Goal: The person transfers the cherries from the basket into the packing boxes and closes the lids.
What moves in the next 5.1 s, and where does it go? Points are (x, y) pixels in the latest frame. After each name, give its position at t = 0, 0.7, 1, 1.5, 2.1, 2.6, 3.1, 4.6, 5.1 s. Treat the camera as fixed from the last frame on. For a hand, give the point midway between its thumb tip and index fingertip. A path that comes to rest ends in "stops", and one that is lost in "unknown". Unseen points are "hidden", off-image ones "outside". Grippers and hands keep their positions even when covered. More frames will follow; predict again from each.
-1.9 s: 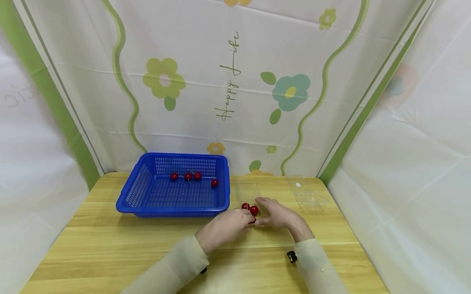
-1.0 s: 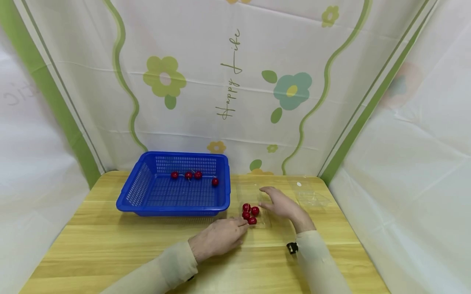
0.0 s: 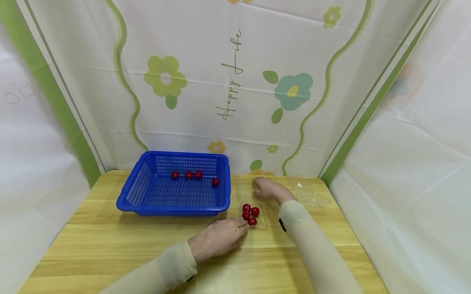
right hand: (252, 187) (257, 181) (259, 180) (260, 181) (264, 189) (260, 197) (256, 201) (254, 217) (256, 216)

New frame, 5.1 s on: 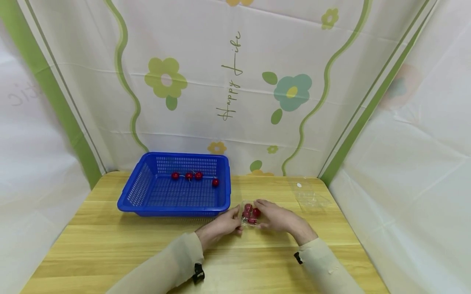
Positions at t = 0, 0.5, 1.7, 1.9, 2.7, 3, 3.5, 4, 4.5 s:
clear plastic clamshell box: (252, 215) (251, 213) (252, 212) (252, 211) (258, 205) (260, 202) (264, 196) (269, 188) (274, 182)
left hand: (240, 216) (238, 214) (239, 214) (242, 214) (248, 218) (243, 210) (225, 195) (219, 199) (221, 210)
right hand: (256, 216) (261, 214) (262, 209) (258, 208) (258, 208) (260, 205) (262, 199) (267, 191) (270, 184)

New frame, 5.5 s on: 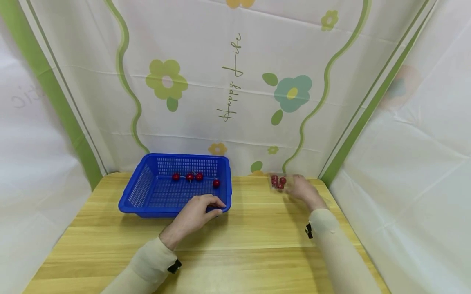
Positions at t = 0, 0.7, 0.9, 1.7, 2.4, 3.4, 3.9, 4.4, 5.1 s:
clear plastic clamshell box with white sticker: (316, 199) (310, 199) (309, 198) (309, 199) (303, 189) (276, 180) (260, 188) (250, 195) (249, 197)
right hand: (290, 184) (300, 193) (300, 194) (299, 199) (302, 188) (270, 189) (255, 195) (246, 200) (241, 192)

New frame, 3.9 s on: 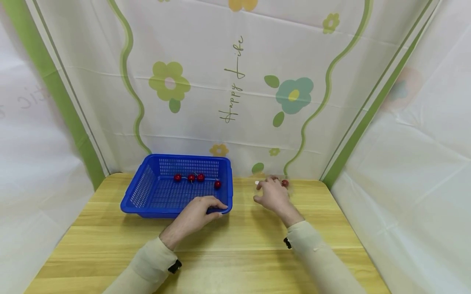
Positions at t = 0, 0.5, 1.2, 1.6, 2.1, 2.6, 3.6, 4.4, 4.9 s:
clear plastic clamshell box with white sticker: (261, 189) (252, 197) (250, 198) (251, 198) (250, 198) (251, 197) (245, 196) (244, 203) (244, 203)
left hand: (223, 213) (224, 213) (224, 213) (223, 213) (224, 213) (224, 213) (224, 213) (219, 217) (215, 200)
right hand: (256, 196) (247, 201) (243, 193) (249, 194) (257, 201) (255, 206) (249, 206) (247, 213) (247, 213)

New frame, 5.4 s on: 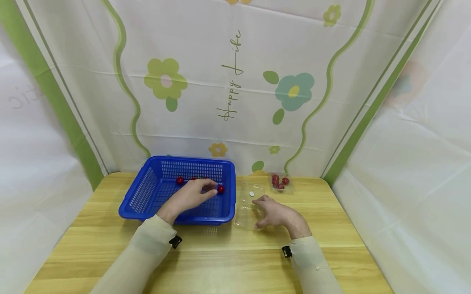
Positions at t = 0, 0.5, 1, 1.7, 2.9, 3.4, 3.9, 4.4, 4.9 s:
red cherry: (221, 189) (221, 189) (221, 186) (222, 193) (222, 194) (222, 190) (231, 188) (242, 193) (251, 198)
left hand: (217, 191) (221, 185) (223, 188) (223, 198) (223, 197) (223, 192) (232, 190) (243, 194) (252, 200)

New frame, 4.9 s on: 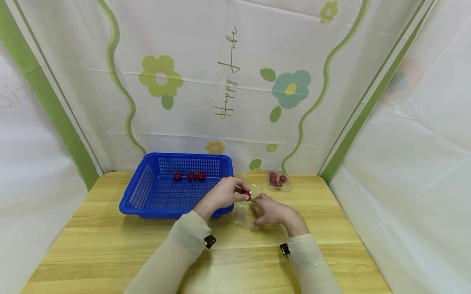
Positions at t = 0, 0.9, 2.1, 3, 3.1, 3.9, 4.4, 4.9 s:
red cherry: (248, 196) (243, 199) (245, 217) stops
left hand: (249, 198) (246, 202) (242, 197) (209, 172) (205, 171) (181, 164) (174, 171) (172, 184)

